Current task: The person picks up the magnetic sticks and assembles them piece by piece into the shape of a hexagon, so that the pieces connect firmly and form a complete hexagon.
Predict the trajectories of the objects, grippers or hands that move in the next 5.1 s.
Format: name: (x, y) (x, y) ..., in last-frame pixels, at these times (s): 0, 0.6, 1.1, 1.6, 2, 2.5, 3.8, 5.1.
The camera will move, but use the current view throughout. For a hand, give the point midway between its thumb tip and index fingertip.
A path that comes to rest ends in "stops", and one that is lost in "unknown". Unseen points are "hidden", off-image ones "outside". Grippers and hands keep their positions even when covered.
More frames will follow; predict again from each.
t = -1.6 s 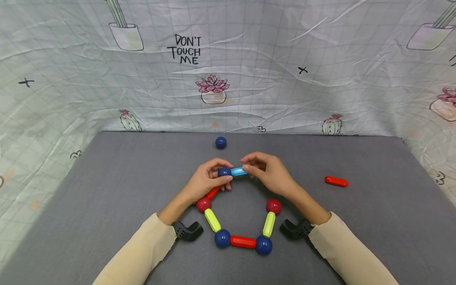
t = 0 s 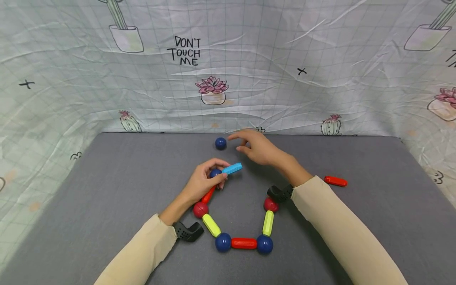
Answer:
dark blue magnetic ball: (221, 143) (221, 143) (221, 146) (238, 151) (252, 154) (254, 159) (248, 163) (244, 165)
right hand: (231, 144) (223, 143) (221, 145) (233, 152) (246, 154) (250, 158) (244, 165) (282, 161)

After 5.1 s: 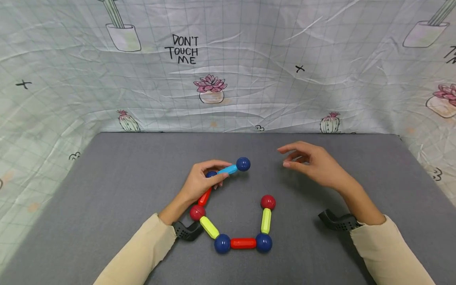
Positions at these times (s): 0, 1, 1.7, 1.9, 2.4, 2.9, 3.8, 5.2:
red magnetic stick: (334, 179) (334, 179) (334, 178) (334, 178) (331, 176) (305, 177) (269, 177) (257, 185)
right hand: (280, 159) (339, 169) (336, 178) (335, 178) (328, 176) (303, 177) (265, 178) (252, 181)

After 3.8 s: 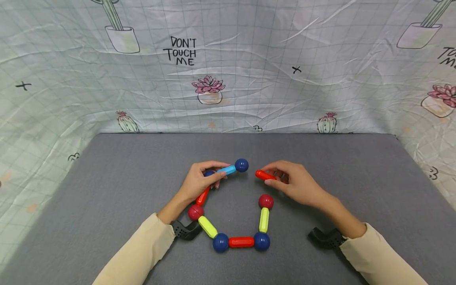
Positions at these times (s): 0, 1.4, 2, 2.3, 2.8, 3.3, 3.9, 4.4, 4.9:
multicolored magnetic stick-and-ball assembly: (242, 242) (241, 243) (241, 243) (241, 243) (246, 233) (247, 224) (247, 216) stops
dark blue magnetic ball: (242, 165) (243, 172) (245, 173) (245, 174) (249, 166) (256, 163) (260, 161) stops
red magnetic stick: (266, 177) (254, 184) (255, 186) (255, 187) (258, 180) (264, 176) (267, 173) stops
left hand: (225, 171) (226, 173) (228, 175) (228, 175) (226, 169) (224, 168) (218, 163) (221, 189) (221, 188)
right hand: (263, 178) (250, 181) (251, 183) (250, 184) (255, 177) (261, 172) (265, 170) (270, 193) (271, 191)

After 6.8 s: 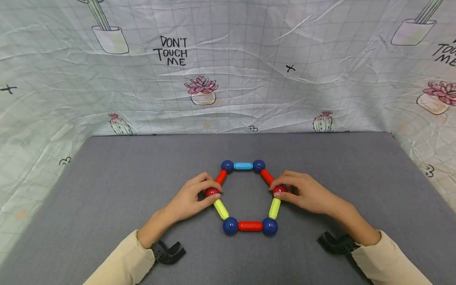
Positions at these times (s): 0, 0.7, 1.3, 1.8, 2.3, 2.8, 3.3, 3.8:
left hand: (219, 196) (214, 195) (215, 195) (217, 196) (217, 199) (219, 200) (223, 207) unknown

